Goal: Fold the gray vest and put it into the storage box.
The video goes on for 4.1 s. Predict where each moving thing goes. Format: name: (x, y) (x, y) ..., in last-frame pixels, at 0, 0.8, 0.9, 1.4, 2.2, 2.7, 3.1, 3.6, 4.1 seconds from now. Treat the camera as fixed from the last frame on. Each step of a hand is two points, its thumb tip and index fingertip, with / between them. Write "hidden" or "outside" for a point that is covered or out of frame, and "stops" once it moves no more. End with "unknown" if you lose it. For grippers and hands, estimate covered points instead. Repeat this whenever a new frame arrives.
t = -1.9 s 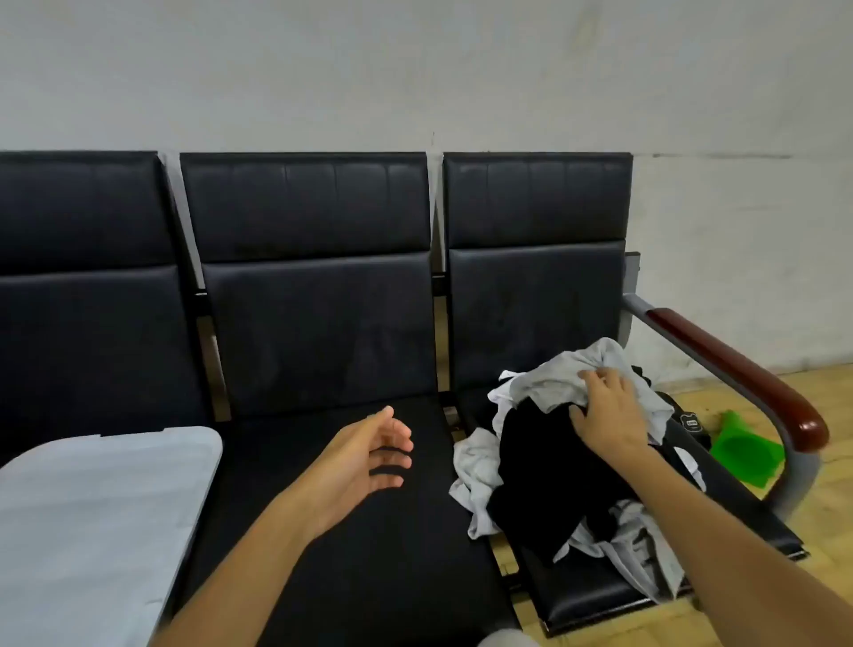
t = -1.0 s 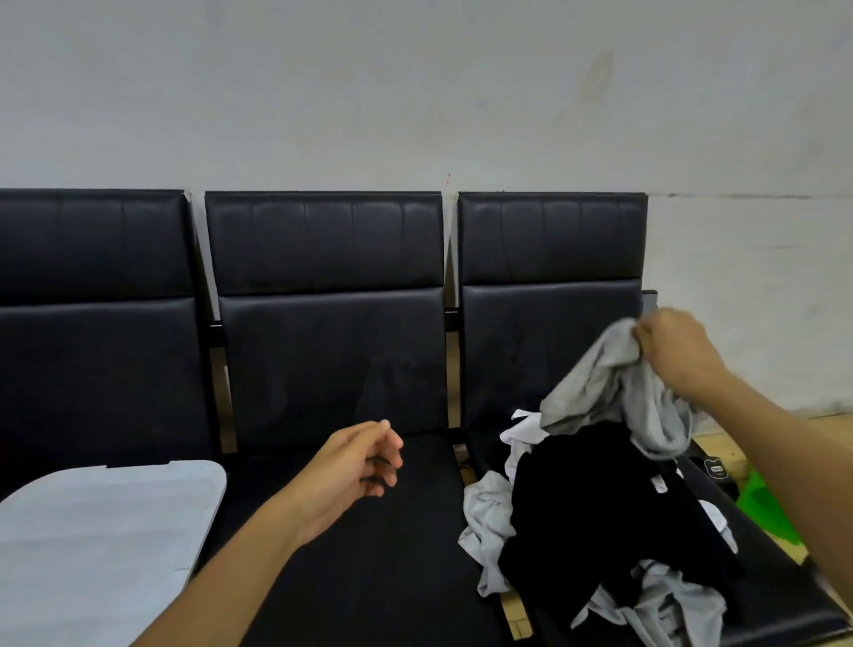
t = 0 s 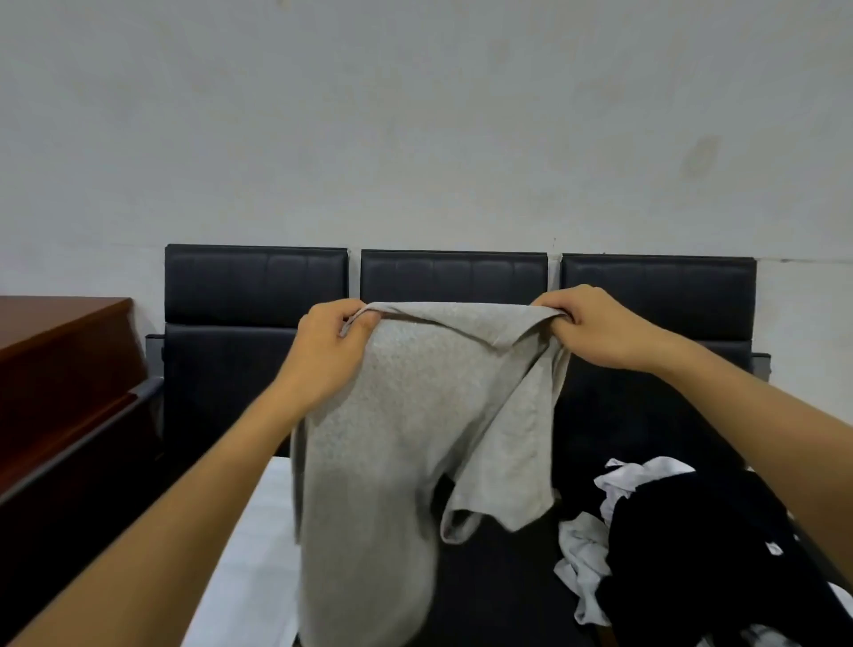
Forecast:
gray vest: (413, 427) (467, 459) (455, 419) (425, 553) (403, 548) (383, 545) (392, 545) (406, 536) (440, 540)
left hand: (375, 305)/(375, 335) (319, 381)/(337, 383) (322, 359)/(339, 359) (338, 611)/(336, 565) (303, 592)/(299, 558) (495, 640)/(485, 614) (489, 611)/(498, 596) (513, 518)/(517, 498) (563, 483)/(566, 484)
right hand: (547, 316)/(523, 330) (587, 359)/(575, 372) (585, 340)/(571, 349) (550, 586)/(530, 580) (446, 637)/(452, 578) (553, 569)/(568, 550) (546, 539)/(570, 528) (583, 558)/(588, 565) (617, 571)/(627, 587)

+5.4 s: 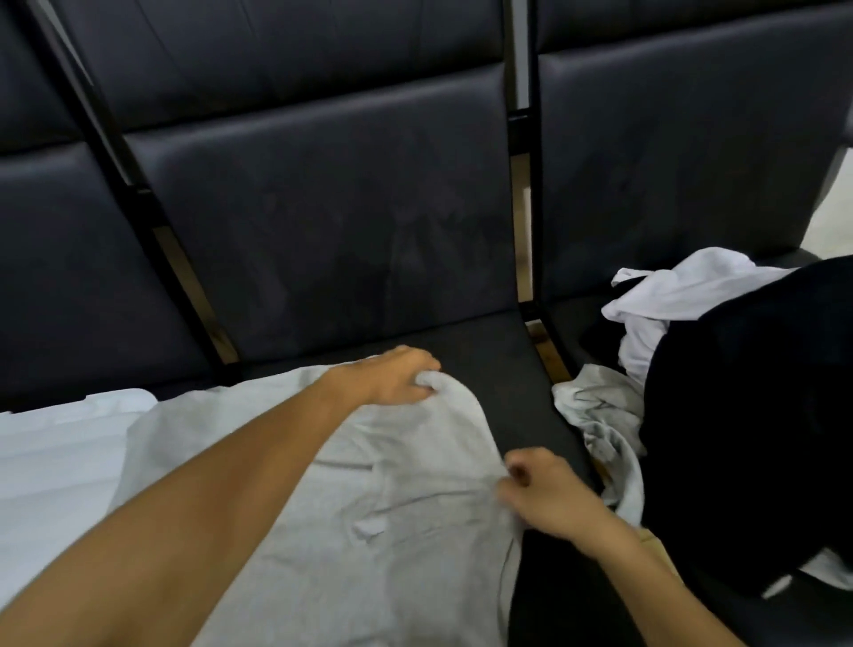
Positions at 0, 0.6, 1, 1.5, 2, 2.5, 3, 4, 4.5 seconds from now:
gray vest: (340, 514) (294, 344) hidden (364, 540) (370, 464) (397, 510) (396, 550) (423, 537) (398, 564)
left hand: (433, 390)/(423, 393) outside unknown
right hand: (502, 485)/(527, 485) outside unknown

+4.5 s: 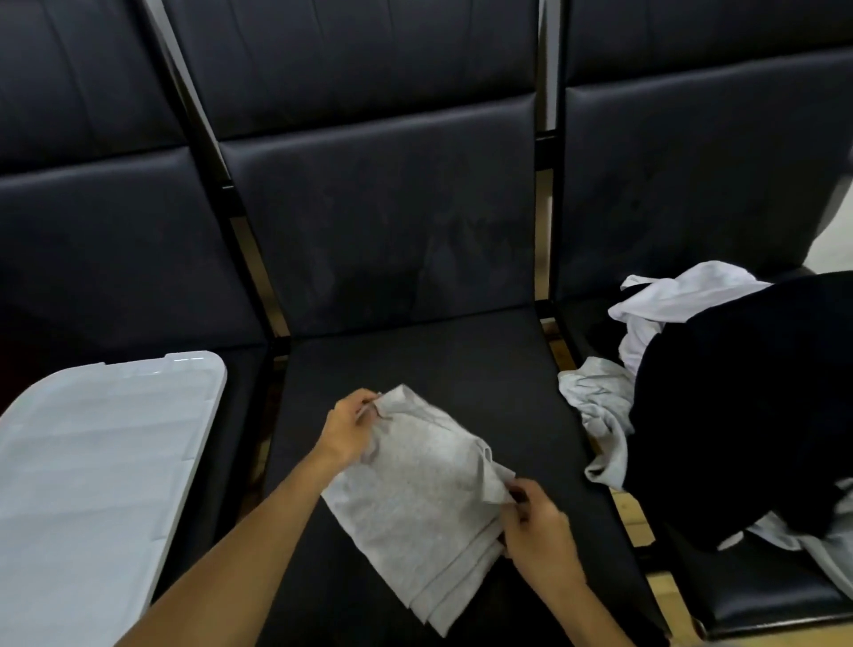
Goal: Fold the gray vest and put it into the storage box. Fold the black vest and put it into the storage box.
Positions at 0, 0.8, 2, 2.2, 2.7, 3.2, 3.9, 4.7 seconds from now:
gray vest: (420, 504) (281, 507) outside outside hidden hidden hidden hidden
black vest: (746, 407) (746, 407) (746, 407) (746, 407) (746, 407) (751, 390) outside (273, 451)
left hand: (375, 410)/(387, 403) (188, 528)/(200, 498) outside outside (481, 518)/(496, 522) (639, 536)/(658, 550) (671, 405)/(648, 311) outside/(43, 413)
right hand: (504, 498)/(498, 480) (321, 495)/(342, 498) outside outside (511, 505)/(513, 504) outside outside outside

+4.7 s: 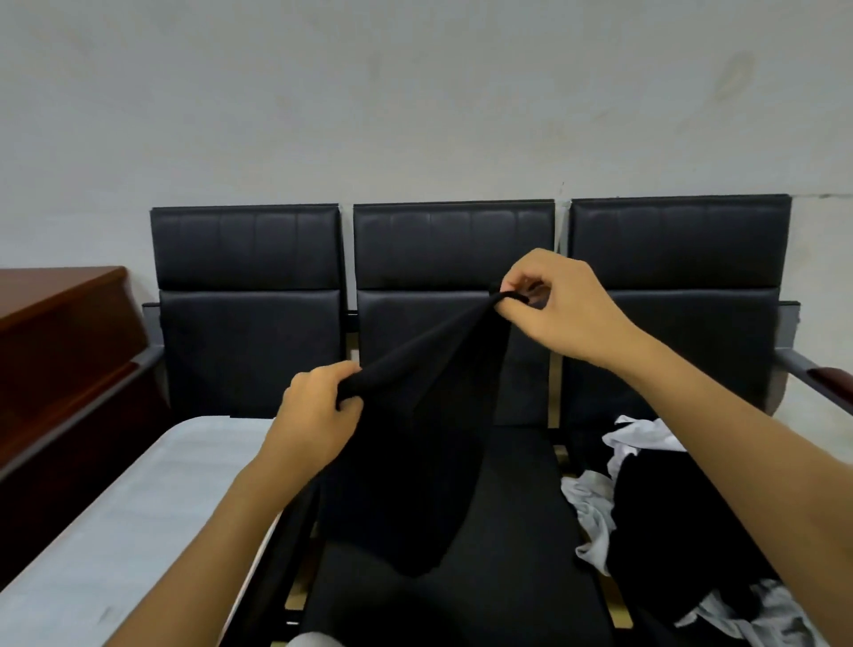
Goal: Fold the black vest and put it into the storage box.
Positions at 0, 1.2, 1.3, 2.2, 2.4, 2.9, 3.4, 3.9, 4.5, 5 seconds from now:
black vest: (413, 434) (462, 440) (482, 465) (467, 425) (440, 452) (429, 408) (408, 471) (431, 516) (462, 476) (494, 464)
left hand: (347, 395)/(372, 388) (441, 350)/(419, 301) (446, 345)/(456, 333) (315, 377)/(312, 391) (299, 415)/(298, 419) (314, 316)/(319, 310) (281, 522)/(283, 508) (425, 494)/(423, 498) (547, 473)/(536, 456) (547, 428)/(541, 418)
right hand: (498, 302)/(500, 300) (404, 254)/(443, 295) (406, 257)/(442, 297) (565, 312)/(552, 313) (571, 392)/(568, 399) (559, 299)/(552, 298) (510, 500)/(505, 494) (520, 519)/(540, 505) (528, 496)/(527, 487) (586, 459)/(586, 468)

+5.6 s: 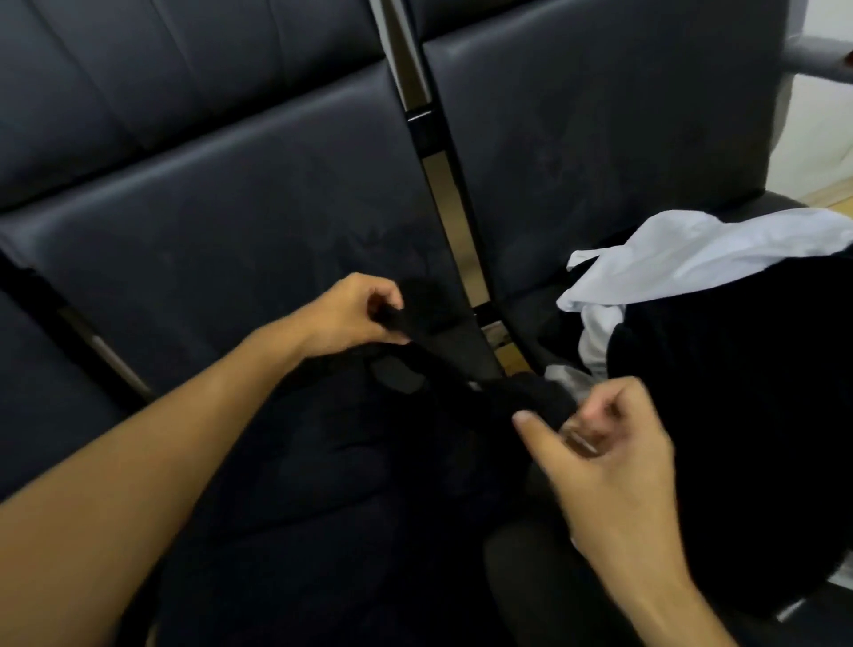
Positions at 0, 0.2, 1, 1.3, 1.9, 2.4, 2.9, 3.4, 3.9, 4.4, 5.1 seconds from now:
black vest: (340, 487) (302, 517) (292, 550) (236, 575) hidden hidden (371, 591) (381, 563) (394, 548) (400, 572) (445, 560)
left hand: (404, 346)/(400, 324) (234, 436)/(273, 410) (299, 399)/(293, 390) outside unknown
right hand: (512, 420)/(578, 427) outside/(371, 611) (443, 528)/(446, 510) (459, 411)/(390, 363) unknown

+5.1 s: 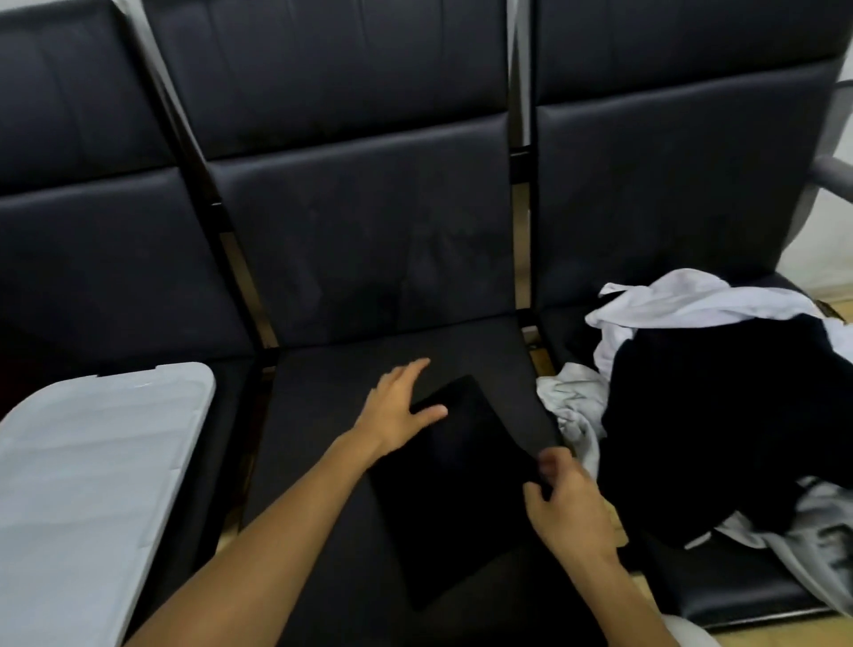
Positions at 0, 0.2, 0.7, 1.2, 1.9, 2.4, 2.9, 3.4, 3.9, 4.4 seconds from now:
black vest: (453, 487) (452, 497) (274, 512) outside outside outside hidden hidden hidden hidden
black vest: (713, 420) (713, 420) (713, 420) (713, 420) (713, 420) (713, 420) (713, 420) (677, 399) (468, 393) (394, 511)
left hand: (443, 408)/(426, 357) (465, 438)/(450, 391) (137, 583)/(111, 557) outside outside outside (505, 486)/(518, 487) (536, 506)/(541, 476) (302, 433)/(310, 425) (309, 464)/(304, 470)
right hand: (527, 480)/(538, 455) (493, 492)/(522, 467) (271, 551)/(257, 474) outside outside outside (766, 440)/(845, 393) (710, 317)/(721, 359) (510, 263)/(514, 265) (373, 478)/(347, 462)

